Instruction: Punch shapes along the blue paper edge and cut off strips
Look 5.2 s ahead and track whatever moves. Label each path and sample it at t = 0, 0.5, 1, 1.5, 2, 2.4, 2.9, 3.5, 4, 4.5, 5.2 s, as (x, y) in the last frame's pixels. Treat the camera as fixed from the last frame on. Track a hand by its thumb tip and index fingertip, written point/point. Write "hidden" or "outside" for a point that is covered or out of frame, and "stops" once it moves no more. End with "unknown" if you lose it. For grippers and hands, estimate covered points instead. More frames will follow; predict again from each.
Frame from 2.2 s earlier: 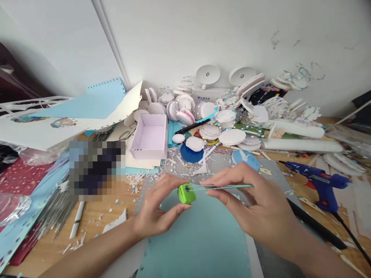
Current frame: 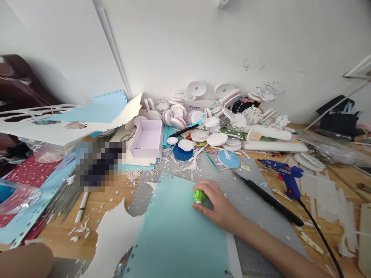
green craft punch: (199, 196) (200, 186) (200, 189) (189, 169) (183, 164) (180, 178) (188, 189) (207, 169) (196, 171) (189, 177) (187, 181)
blue paper sheet with punched edges: (180, 230) (180, 230) (180, 230) (187, 217) (187, 223) (187, 223) (187, 223) (188, 224) (185, 218) (183, 217) (182, 220)
white sheet with cut-outs: (115, 236) (122, 205) (114, 235) stops
right hand: (194, 203)/(193, 193) (198, 191)/(197, 183) (198, 197)/(194, 187) (186, 177)/(185, 167) (184, 169)/(176, 164) (183, 171)/(190, 184) (193, 192)/(200, 196) (203, 178)/(201, 165) (191, 179)/(190, 172) (188, 186)/(186, 174) (187, 190)/(184, 183)

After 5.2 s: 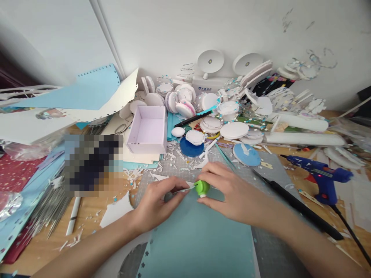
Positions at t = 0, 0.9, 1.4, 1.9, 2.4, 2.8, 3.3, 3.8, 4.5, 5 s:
green craft punch: (202, 188) (201, 183) (200, 178) (198, 174) (194, 181) (190, 186) (191, 189) (193, 189) (196, 203) (195, 197)
teal tweezers: (225, 157) (225, 157) (225, 157) (225, 157) (225, 157) (225, 157) (225, 157) (225, 150) (241, 199) (253, 170)
blue paper sheet with punched edges: (196, 236) (196, 238) (194, 237) (187, 231) (187, 235) (188, 233) (189, 234) (190, 235) (187, 245) (189, 240)
left hand: (185, 191)/(188, 190) (207, 212)/(197, 185) (207, 198)/(199, 180) (187, 188)/(188, 189) (197, 192)/(191, 181) (188, 194)/(188, 183) (191, 199)/(189, 187) (196, 202)/(194, 185) (200, 212)/(203, 195) (199, 205)/(199, 190)
right hand: (201, 199)/(198, 190) (201, 192)/(199, 186) (199, 186)/(200, 183) (196, 184)/(194, 175) (192, 193)/(190, 181) (212, 179)/(202, 176) (220, 162)/(212, 159) (228, 153)/(225, 155) (216, 189)/(216, 193) (230, 167)/(230, 168)

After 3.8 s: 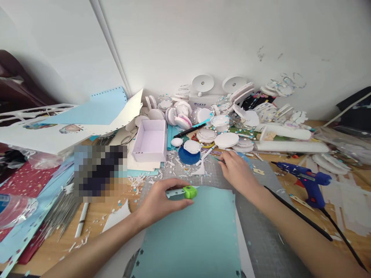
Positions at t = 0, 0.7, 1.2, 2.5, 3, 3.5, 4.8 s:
green craft punch: (190, 192) (192, 203) (191, 198) (198, 187) (199, 188) (198, 193) (200, 167)
teal tweezers: (217, 157) (217, 188) (227, 168) stops
blue paper sheet with punched edges: (188, 235) (185, 242) (186, 238) (197, 235) (193, 234) (194, 240) (188, 235)
left hand: (193, 203)/(191, 188) (195, 211)/(198, 195) (195, 205)/(194, 192) (188, 186)/(184, 199) (184, 187)/(185, 198) (204, 219)/(192, 187) (179, 191)/(184, 193)
right hand: (222, 161)/(220, 162) (207, 189)/(207, 192) (218, 170)/(218, 171) (195, 199)/(194, 188) (196, 200)/(195, 190) (198, 203)/(194, 193) (198, 174)/(196, 172)

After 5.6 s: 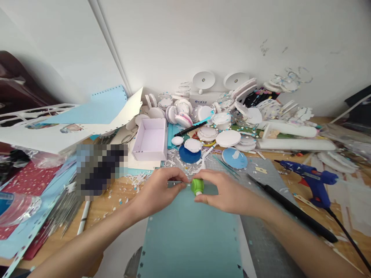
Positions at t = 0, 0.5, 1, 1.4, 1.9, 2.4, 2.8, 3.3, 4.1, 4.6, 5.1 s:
blue paper sheet with punched edges: (191, 233) (191, 234) (189, 233) (185, 232) (183, 233) (183, 234) (179, 234) (183, 234) (178, 232) (180, 231) (174, 234)
left hand: (182, 184)/(189, 186) (201, 203)/(191, 182) (197, 202)/(187, 186) (182, 188)/(173, 192) (194, 208)/(187, 183) (202, 205)/(191, 187) (184, 192)/(179, 197) (184, 186)/(182, 192) (183, 187)/(175, 194) stops
right hand: (195, 198)/(192, 182) (198, 191)/(196, 183) (196, 190)/(194, 181) (198, 193)/(195, 180) (198, 193)/(198, 185) (198, 193)/(200, 190) (195, 201)/(194, 190) (194, 193)/(192, 182) (200, 191)/(195, 180) (201, 194)/(197, 185) (198, 197)/(196, 187)

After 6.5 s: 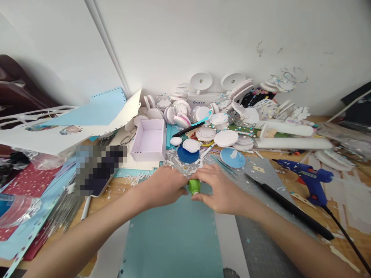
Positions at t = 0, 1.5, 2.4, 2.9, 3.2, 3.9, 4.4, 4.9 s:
green craft punch: (194, 186) (187, 194) (188, 197) (191, 195) (189, 194) (197, 189) (199, 189) (200, 189)
teal tweezers: (225, 166) (219, 162) (205, 178) (203, 175) (229, 150) (226, 170) stops
blue paper sheet with punched edges: (173, 233) (181, 235) (182, 237) (182, 236) (180, 236) (182, 236) (171, 236) (172, 236)
left hand: (182, 188)/(180, 192) (185, 202)/(188, 190) (186, 207)/(188, 192) (193, 203)/(191, 189) (189, 203)/(189, 192) (195, 199)/(193, 194) (179, 187)/(184, 197) (181, 188)/(187, 197)
right hand: (194, 196)/(192, 187) (221, 165)/(224, 164) (203, 181)/(204, 181) (202, 178)/(205, 177) (223, 152)/(222, 152) (198, 201)/(193, 191) (201, 204)/(196, 188) (198, 204)/(193, 189)

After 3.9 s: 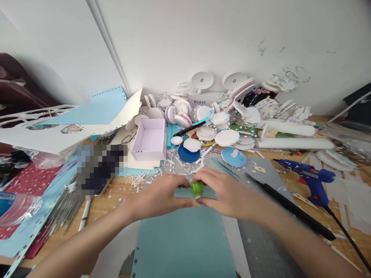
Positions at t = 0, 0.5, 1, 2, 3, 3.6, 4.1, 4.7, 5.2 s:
blue paper sheet with punched edges: (183, 236) (172, 235) (172, 235) (168, 235) (173, 234) (168, 234) (167, 237) (173, 234) (168, 234)
left hand: (195, 198)/(194, 193) (179, 186)/(185, 196) (182, 187)/(188, 197) (205, 207)/(192, 191) (181, 193)/(185, 193) (184, 188)/(178, 196) (201, 204)/(190, 191) (187, 190)/(182, 195) (185, 189)/(180, 197)
right hand: (199, 200)/(194, 190) (202, 203)/(197, 188) (199, 203)/(194, 188) (202, 196)/(200, 193) (199, 194)/(198, 185) (198, 196)/(198, 188) (200, 194)/(202, 194) (196, 194)/(199, 189) (197, 197)/(196, 190)

